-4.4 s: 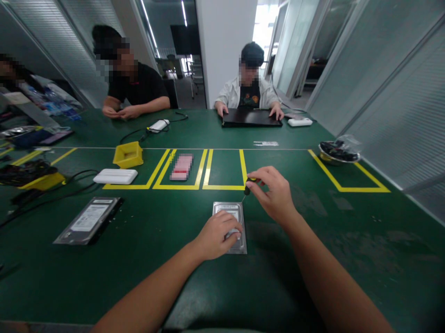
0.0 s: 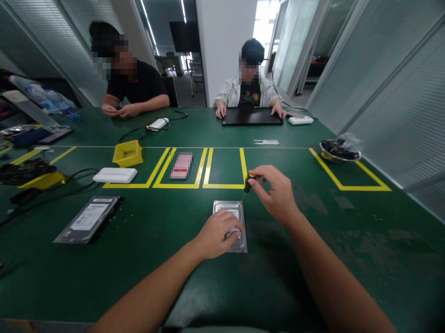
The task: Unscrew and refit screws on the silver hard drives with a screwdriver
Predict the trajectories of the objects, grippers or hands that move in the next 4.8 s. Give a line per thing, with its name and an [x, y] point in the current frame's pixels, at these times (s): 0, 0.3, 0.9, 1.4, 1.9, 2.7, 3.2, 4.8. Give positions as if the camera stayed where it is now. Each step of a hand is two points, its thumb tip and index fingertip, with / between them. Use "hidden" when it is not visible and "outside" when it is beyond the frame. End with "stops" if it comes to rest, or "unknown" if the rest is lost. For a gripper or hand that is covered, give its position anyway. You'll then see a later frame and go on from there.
black and yellow screwdriver: [248, 185] [248, 185] [250, 184] [254, 180] [250, 186] [262, 212] [258, 211] [257, 216]
left hand: [239, 233]/[243, 232] [239, 233]/[243, 232] [238, 234]/[242, 232] [238, 234]/[242, 233] [237, 237]/[240, 234] [237, 239]/[241, 237] [237, 236]/[241, 235] [221, 216]/[213, 205]
right hand: [253, 180]/[249, 176] [253, 180]/[249, 175] [254, 181]/[252, 170] [255, 180]/[250, 172] [252, 185]/[249, 179] [271, 219]/[265, 205] [264, 221]/[261, 209] [296, 217]/[297, 211]

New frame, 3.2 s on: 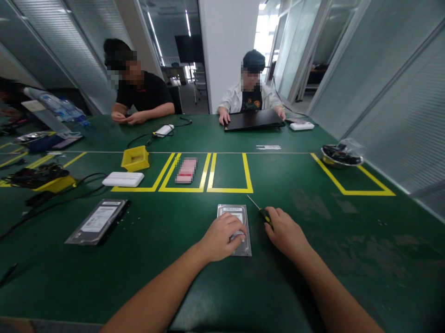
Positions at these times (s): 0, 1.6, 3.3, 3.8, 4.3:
left hand: [244, 236]/[247, 235] [227, 218]/[220, 207] stops
right hand: [268, 223]/[266, 212] [300, 219]/[300, 214] [366, 222]/[367, 227] [364, 221]/[368, 226] [366, 223]/[370, 229]

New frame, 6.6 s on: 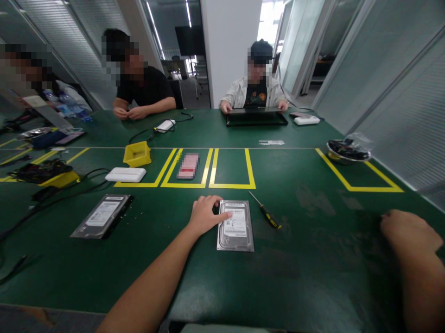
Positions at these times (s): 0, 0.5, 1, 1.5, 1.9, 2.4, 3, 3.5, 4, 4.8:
tiny metal screw: hidden hidden hidden hidden hidden [236, 222] [234, 218] [229, 213] [227, 210] [220, 224]
left hand: [230, 213]/[223, 203] [230, 214]/[222, 203] [230, 215]/[223, 203] [228, 215]/[220, 202] [220, 210]/[220, 214] [235, 228]/[238, 226] [231, 223]/[236, 220] [226, 214]/[226, 215] [224, 211]/[224, 212] [219, 223]/[220, 224]

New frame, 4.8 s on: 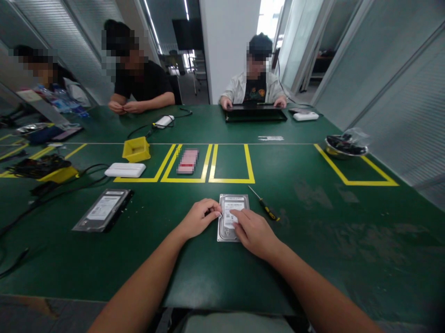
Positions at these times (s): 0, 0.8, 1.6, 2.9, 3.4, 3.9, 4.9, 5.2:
black and yellow screwdriver: [265, 207] [265, 207] [265, 207] [265, 204] [271, 197] [267, 198] [234, 203] [224, 202]
right hand: [236, 224]/[230, 213] [236, 224]/[229, 218] [236, 224]/[234, 226] [269, 209]/[273, 209] [274, 202]/[278, 205] [264, 195]/[267, 186] [233, 190]/[232, 186] [225, 194]/[225, 190]

